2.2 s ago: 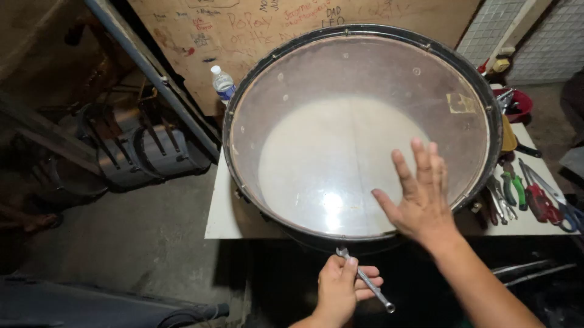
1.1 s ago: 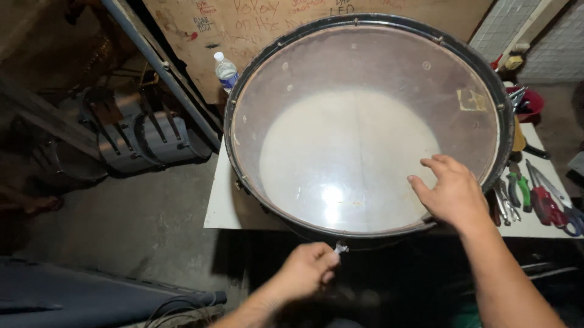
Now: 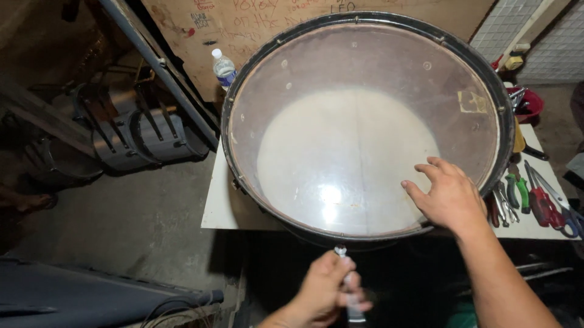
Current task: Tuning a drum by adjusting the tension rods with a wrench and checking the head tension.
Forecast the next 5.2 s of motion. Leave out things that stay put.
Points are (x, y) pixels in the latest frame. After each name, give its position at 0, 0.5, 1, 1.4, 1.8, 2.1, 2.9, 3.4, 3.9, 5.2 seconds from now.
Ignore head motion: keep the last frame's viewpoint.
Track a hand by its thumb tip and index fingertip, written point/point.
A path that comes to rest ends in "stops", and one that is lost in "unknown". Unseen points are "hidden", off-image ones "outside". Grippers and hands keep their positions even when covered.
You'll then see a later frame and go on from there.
silver combination wrench: (349, 284) (331, 266) (366, 281) (342, 267) (323, 251) (348, 282) (325, 254) (338, 282) (353, 279) (318, 259)
left hand: (352, 259)/(348, 267) (330, 266)/(335, 272) (357, 258)/(356, 269) (347, 257)/(346, 265) (330, 254)/(320, 258) (348, 258)/(347, 267) (330, 255)/(324, 268) (344, 258)/(342, 267) (349, 253)/(349, 261) (324, 262)/(326, 265)

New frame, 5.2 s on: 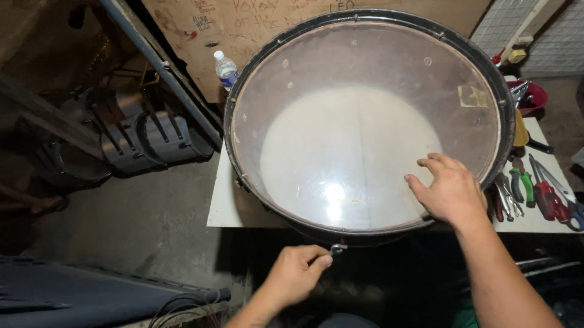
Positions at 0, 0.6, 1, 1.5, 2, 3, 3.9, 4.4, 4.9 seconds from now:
silver combination wrench: (322, 256) (375, 268) (326, 246) (355, 277) (338, 279) (243, 210) (216, 169) (268, 254) (287, 258)
large black drum with clear head: (369, 126) (369, 126) (369, 126) (369, 126) (369, 126) (366, 141) (368, 126) stops
left hand: (328, 258)/(330, 262) (360, 247)/(368, 254) (331, 249)/(321, 258) (353, 253)/(350, 259) (351, 254)/(345, 261) (266, 212)/(253, 216) (227, 167)/(224, 173) (273, 257)/(274, 261) (291, 260)/(290, 266)
right hand: (409, 178)/(420, 163) (411, 180)/(422, 164) (410, 178)/(421, 163) (409, 175)/(419, 161) (411, 176)/(420, 163) (465, 211)/(486, 205) (452, 210)/(460, 199) (389, 190)/(396, 168) (385, 190)/(392, 165)

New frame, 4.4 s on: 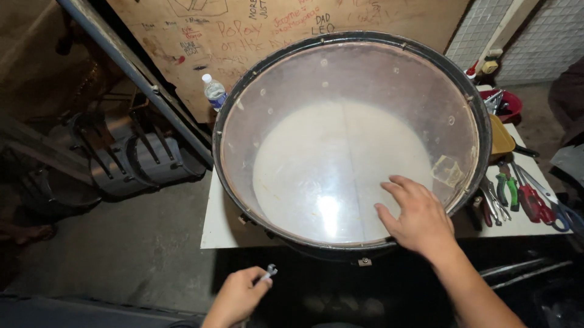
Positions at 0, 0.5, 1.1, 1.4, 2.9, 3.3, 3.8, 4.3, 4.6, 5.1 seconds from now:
silver combination wrench: (263, 278) (282, 281) (374, 304) (388, 297) (240, 223) (247, 221) (325, 277) (334, 268) (294, 248) (314, 280)
left hand: (268, 281)/(269, 284) (286, 283)/(285, 289) (372, 281)/(371, 285) (375, 271)/(377, 279) (243, 224)/(249, 223) (251, 223)/(248, 217) (318, 254)/(321, 261) (319, 250)/(322, 258) (298, 247)/(299, 249) (314, 260)/(313, 266)
right hand: (378, 207)/(383, 185) (374, 208)/(379, 181) (374, 211)/(382, 193) (374, 213)/(381, 194) (335, 259)/(352, 254) (355, 219)/(360, 212) (363, 196)/(364, 194) stops

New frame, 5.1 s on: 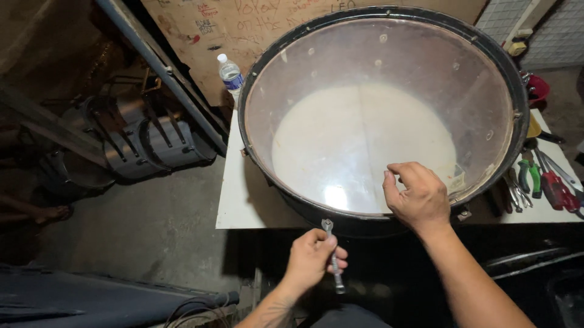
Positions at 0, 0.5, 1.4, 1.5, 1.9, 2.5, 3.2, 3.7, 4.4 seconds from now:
silver combination wrench: (334, 257) (318, 238) (343, 255) (314, 249) (318, 243) (316, 238) (350, 250) (312, 223) (355, 249)
left hand: (334, 238)/(332, 244) (323, 234)/(322, 240) (342, 233)/(339, 236) (328, 233)/(316, 239) (323, 237)/(324, 242) (325, 230)/(315, 237) (340, 231)/(341, 241) (317, 225)/(312, 225) (341, 227)/(340, 233)

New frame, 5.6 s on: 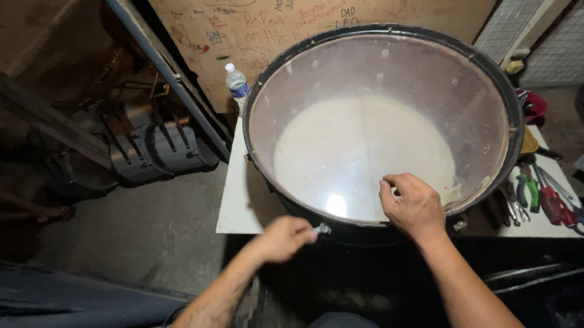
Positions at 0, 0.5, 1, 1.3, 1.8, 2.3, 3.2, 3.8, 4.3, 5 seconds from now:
silver combination wrench: (312, 233) (331, 261) (313, 230) (314, 241) (354, 251) (313, 239) (315, 228) (347, 260) (315, 231) (353, 252)
left hand: (315, 235)/(310, 242) (332, 242)/(330, 248) (315, 230)/(314, 233) (318, 239)/(319, 247) (340, 231)/(343, 238) (315, 237)/(315, 243) (317, 229)/(314, 231) (336, 236)/(339, 245) (320, 231)/(313, 238) (337, 232)/(342, 239)

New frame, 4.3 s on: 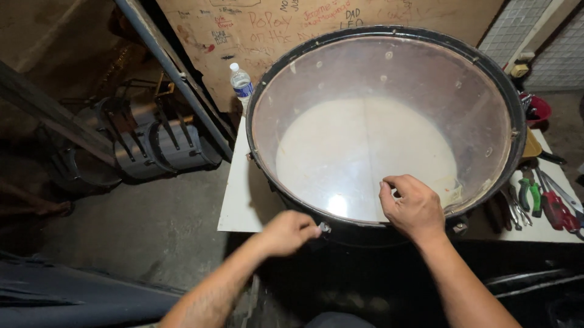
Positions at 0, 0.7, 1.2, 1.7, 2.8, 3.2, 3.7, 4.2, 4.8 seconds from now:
silver combination wrench: (315, 231) (352, 253) (315, 226) (339, 260) (330, 260) (339, 261) (311, 234) (352, 253) (308, 231)
left hand: (319, 231)/(313, 238) (336, 233)/(341, 240) (322, 226)/(310, 232) (337, 239)/(337, 245) (332, 244)/(333, 249) (338, 240)/(336, 246) (312, 237)/(312, 242) (345, 236)/(346, 243) (313, 232)/(308, 235)

